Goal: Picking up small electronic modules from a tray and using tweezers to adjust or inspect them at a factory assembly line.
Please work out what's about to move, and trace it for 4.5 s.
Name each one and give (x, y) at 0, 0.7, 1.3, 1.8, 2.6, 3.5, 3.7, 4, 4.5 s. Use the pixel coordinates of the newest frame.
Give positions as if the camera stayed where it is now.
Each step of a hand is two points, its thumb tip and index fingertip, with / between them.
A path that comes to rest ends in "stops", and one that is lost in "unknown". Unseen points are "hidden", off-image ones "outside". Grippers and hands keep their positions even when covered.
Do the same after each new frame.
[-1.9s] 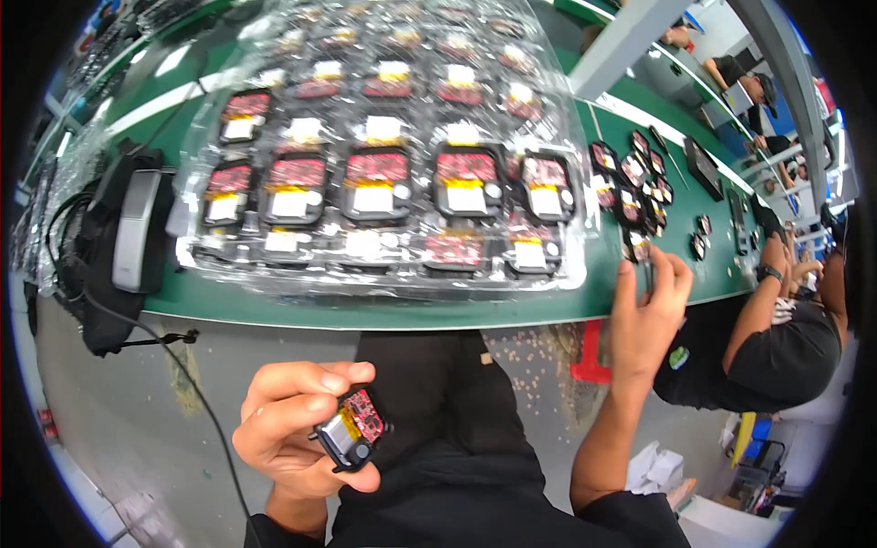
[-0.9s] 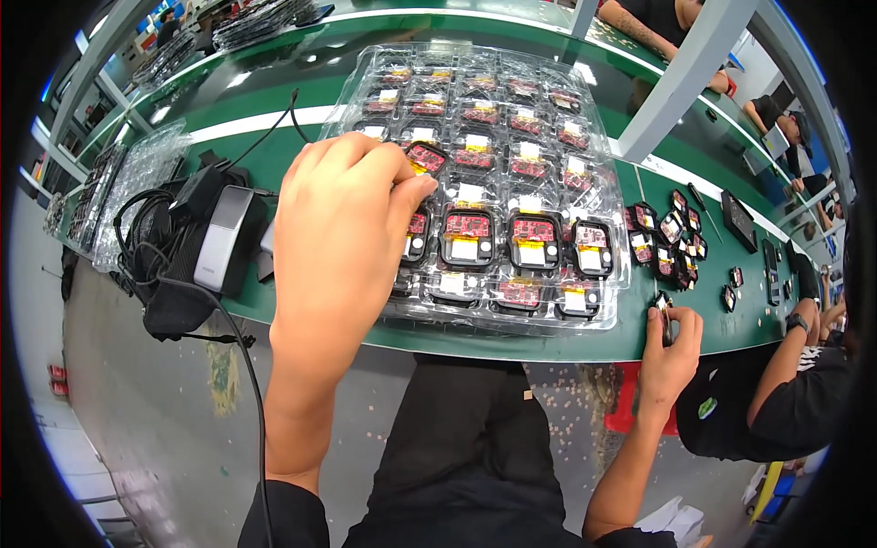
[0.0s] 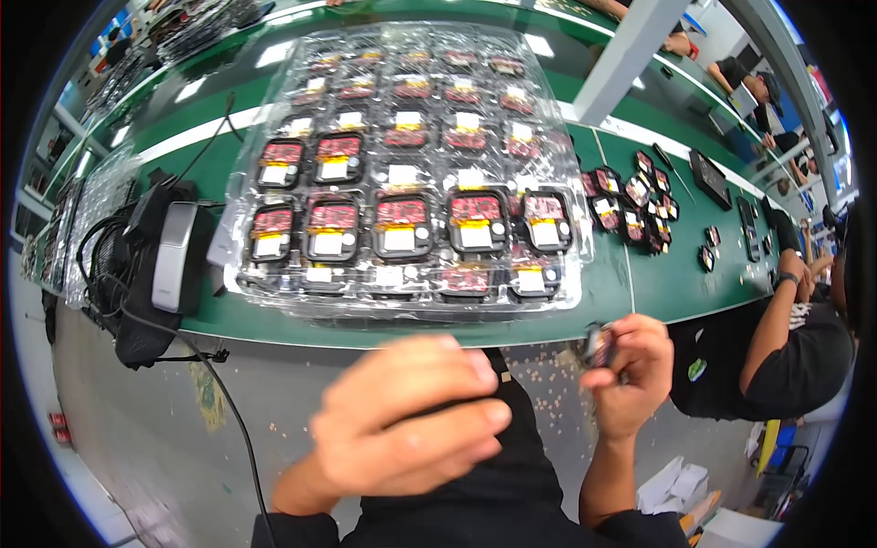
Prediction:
black watch module with red circuit board: (598, 347) (455, 388) (460, 390) (464, 392) (468, 392) (475, 389) (450, 394) (403, 401) (412, 151)
metal tweezers: (618, 367) (499, 384) (488, 385) (488, 385) (488, 387) (491, 384) (537, 372) (613, 269) (605, 261)
left hand: (501, 439)/(484, 385) (446, 407)/(453, 354) (453, 407)/(458, 360) (458, 407)/(461, 362) (463, 407)/(461, 362) (472, 407)/(464, 360) (445, 420)/(442, 365) (432, 442)/(391, 388) (422, 194)/(408, 168)
right hand: (572, 377)/(623, 337) (485, 393)/(497, 369) (491, 388)/(498, 381) (493, 386)/(500, 383) (493, 391)/(498, 382) (499, 388)/(504, 383) (541, 373)/(542, 370) (603, 263)/(612, 245) (588, 256)/(604, 247)

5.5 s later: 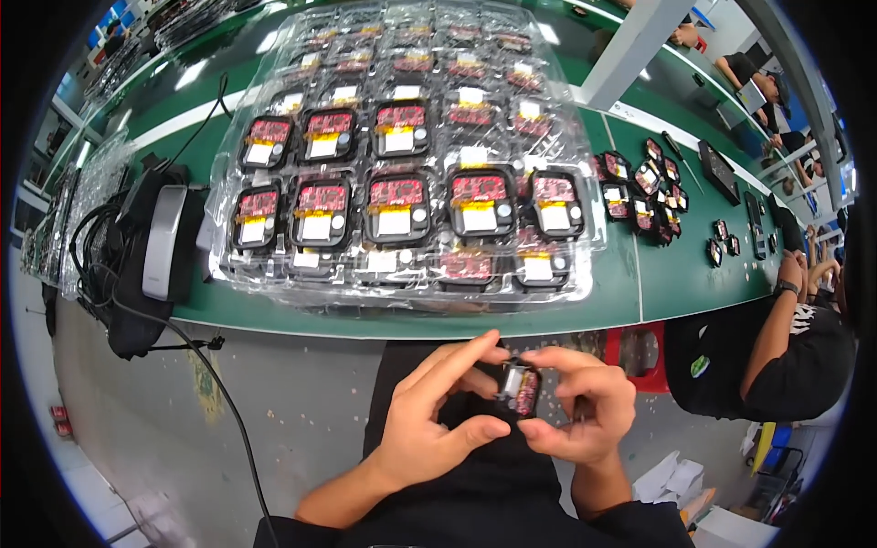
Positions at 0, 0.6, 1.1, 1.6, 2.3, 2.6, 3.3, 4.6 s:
black watch module with red circuit board: (518, 388) (458, 384) stops
metal tweezers: (578, 406) (499, 385) (504, 382) (493, 373) (480, 375) (475, 374) (474, 377) (480, 380)
left hand: (510, 429)/(490, 339) (464, 416)/(456, 348) (460, 406)/(455, 348) (466, 412)/(458, 356) (460, 409)/(453, 357) stops
right hand: (504, 421)/(559, 383) (488, 391)/(490, 366) (495, 384)/(499, 367) (496, 381)/(500, 370) (491, 380)/(490, 372) (491, 381)/(486, 371) (485, 381)/(485, 374) (493, 386)/(490, 378)

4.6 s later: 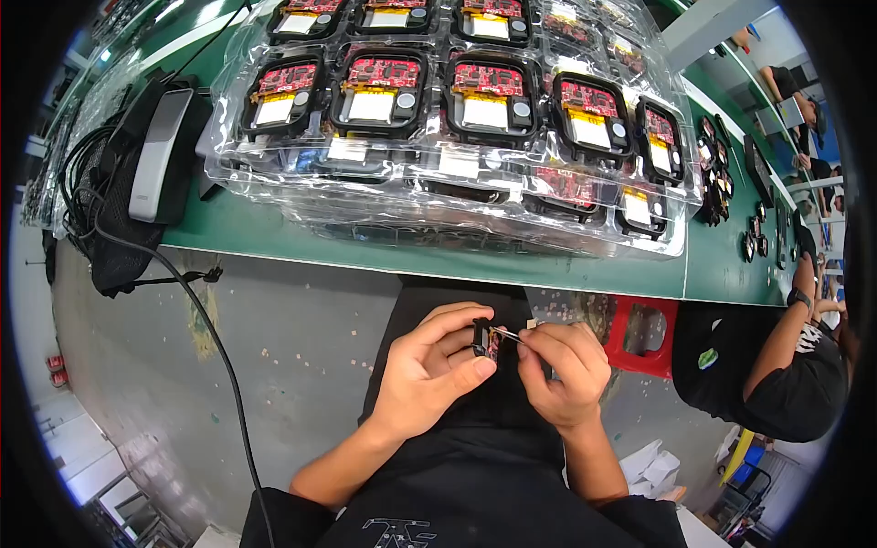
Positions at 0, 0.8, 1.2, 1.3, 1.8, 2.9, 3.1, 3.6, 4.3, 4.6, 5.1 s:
black watch module with red circuit board: (486, 340) (487, 340) (481, 352) (475, 356) (579, 366) (584, 34) stops
black watch module with red circuit board: hidden hidden hidden hidden (675, 168) (665, 193) (665, 200) (580, 353) (462, 323) (471, 326) (477, 332)
metal tweezers: (513, 336) (508, 339) (529, 352) (576, 346) (671, 212) (675, 223) (675, 229) (634, 373) (502, 326) (500, 323) (513, 331)
left hand: (488, 365)/(486, 311) (481, 355)/(486, 313) (481, 374)/(479, 312) (471, 392)/(471, 319) (573, 416)/(565, 338) (579, 57)/(552, 40) (612, 53)/(610, 24) (554, 415)/(553, 312) (472, 360)/(458, 288) (480, 366)/(467, 293) (486, 368)/(473, 297)
right hand: (523, 344)/(527, 335) (521, 346)/(523, 340) (535, 353)/(543, 343) (566, 340)/(579, 330) (661, 208)/(680, 189) (655, 212)/(671, 210) (653, 215)/(671, 213) (557, 403)/(620, 344) (503, 338)/(511, 315) (507, 334)/(513, 322) (513, 335)/(516, 324)

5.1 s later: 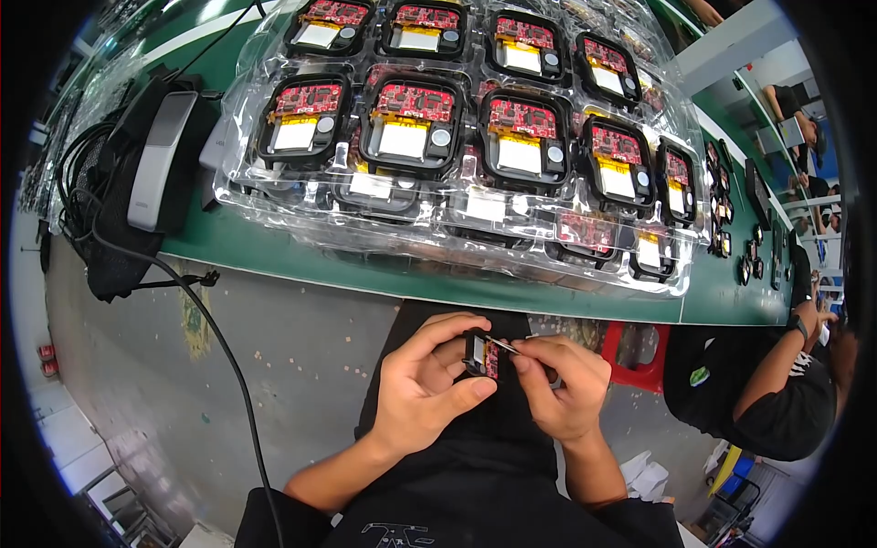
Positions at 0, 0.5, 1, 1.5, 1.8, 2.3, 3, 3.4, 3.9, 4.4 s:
black watch module with red circuit board: (482, 355) (483, 351) (486, 352) (547, 435) (720, 137) (688, 124) (667, 119) (672, 134) (677, 138) hidden
black watch module with red circuit board: hidden hidden hidden hidden hidden (694, 213) (694, 213) (694, 213) (691, 227) (676, 239)
metal tweezers: (515, 352) (513, 348) (506, 347) (693, 299) (689, 251) (685, 255) (682, 256) (682, 256) (684, 262) (678, 273)
left hand: (489, 389)/(479, 320) (490, 383)/(481, 316) (492, 382)/(481, 317) (551, 465)/(568, 428) (709, 199)/(738, 174) (675, 145)/(661, 120) (652, 116)/(637, 100) (654, 117)/(635, 108) (660, 144)/(641, 126) (685, 178)/(696, 153)
right hand: (515, 356)/(519, 345) (518, 354)/(522, 346) (515, 355)/(518, 345) (679, 282)/(697, 263) (684, 247)/(703, 234) (678, 250)/(695, 239) (675, 251)/(693, 227) (676, 251)/(693, 228) (676, 250)/(689, 237) (663, 260)/(684, 252)

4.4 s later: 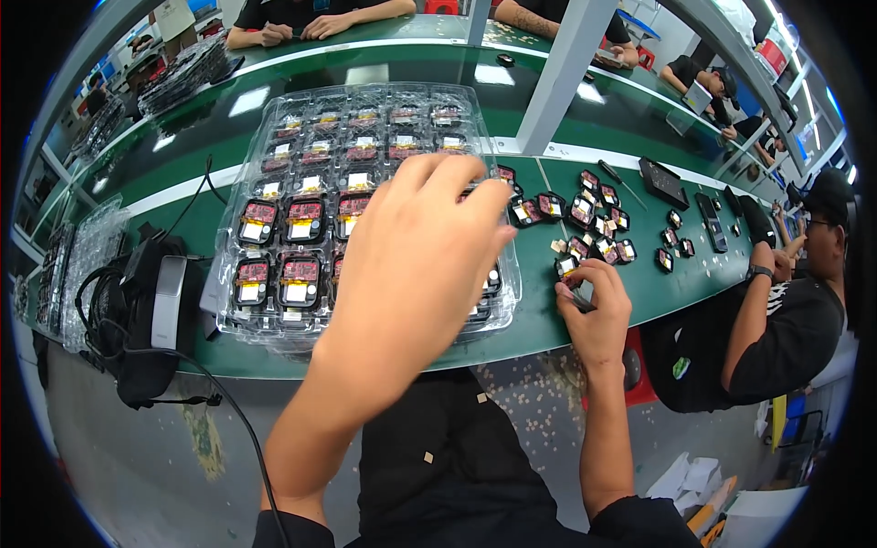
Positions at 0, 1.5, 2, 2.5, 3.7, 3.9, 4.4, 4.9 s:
black watch module with red circuit board: (567, 270) (410, 412) (418, 412) (414, 427) (269, 176) (267, 176) (268, 183) (268, 183)
black watch module with red circuit board: hidden hidden hidden hidden (570, 254) (565, 257) (564, 266) (456, 425)
metal tweezers: (580, 296) (438, 405) (440, 404) (470, 407) (574, 284) (572, 285) (579, 289) (517, 451)
left hand: (487, 240)/(490, 218) (421, 434)/(407, 387) (430, 433)/(415, 390) (431, 450)/(408, 398) (268, 193)/(263, 185) (268, 198)/(266, 184) (269, 198)/(267, 173) (465, 466)/(434, 391)
right hand: (563, 292)/(578, 277) (447, 408)/(442, 397) (447, 411)/(442, 398) (478, 400)/(475, 386) (564, 277)/(577, 261) (560, 277)/(575, 263) (563, 284)/(578, 274) (456, 452)/(492, 412)

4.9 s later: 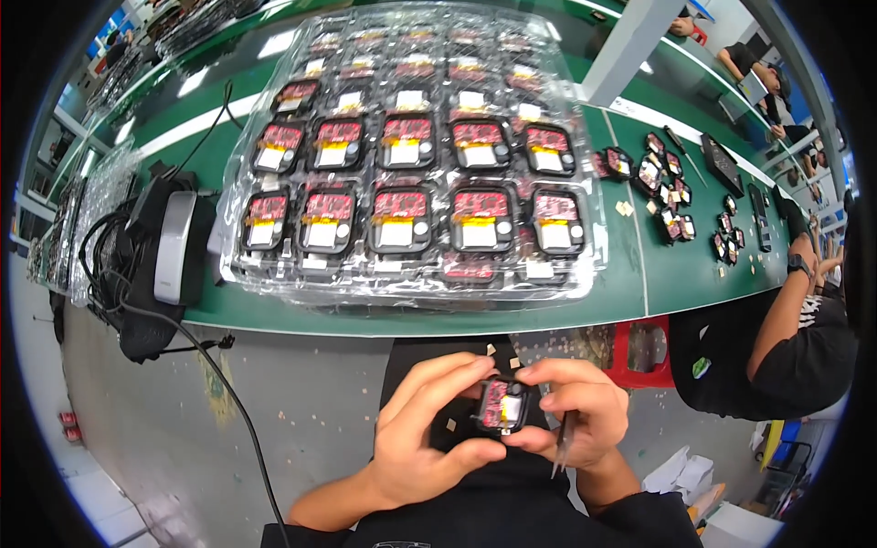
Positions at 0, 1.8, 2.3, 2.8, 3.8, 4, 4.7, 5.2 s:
black watch module with red circuit board: (502, 406) (451, 390) (456, 390) (376, 358) (363, 85) (363, 88) stops
black watch module with red circuit board: hidden hidden hidden hidden (619, 189) (617, 207) (616, 216) (612, 229)
metal tweezers: (563, 441) (479, 379) (478, 380) (640, 236) (618, 222) (621, 236) (623, 241) (624, 249)
left hand: (507, 456)/(483, 365) (458, 415)/(444, 359) (467, 418)/(448, 361) (429, 394)/(330, 358) (341, 98)/(357, 80) (337, 100)/(352, 83) (341, 93)/(366, 73) (339, 95)/(359, 66)
right hand: (494, 434)/(543, 394) (490, 387)/(489, 374) (491, 386)/(488, 375) (627, 239)/(649, 206) (607, 223)/(626, 198) (610, 230)/(627, 214) (606, 233)/(627, 224) (599, 238)/(625, 232)

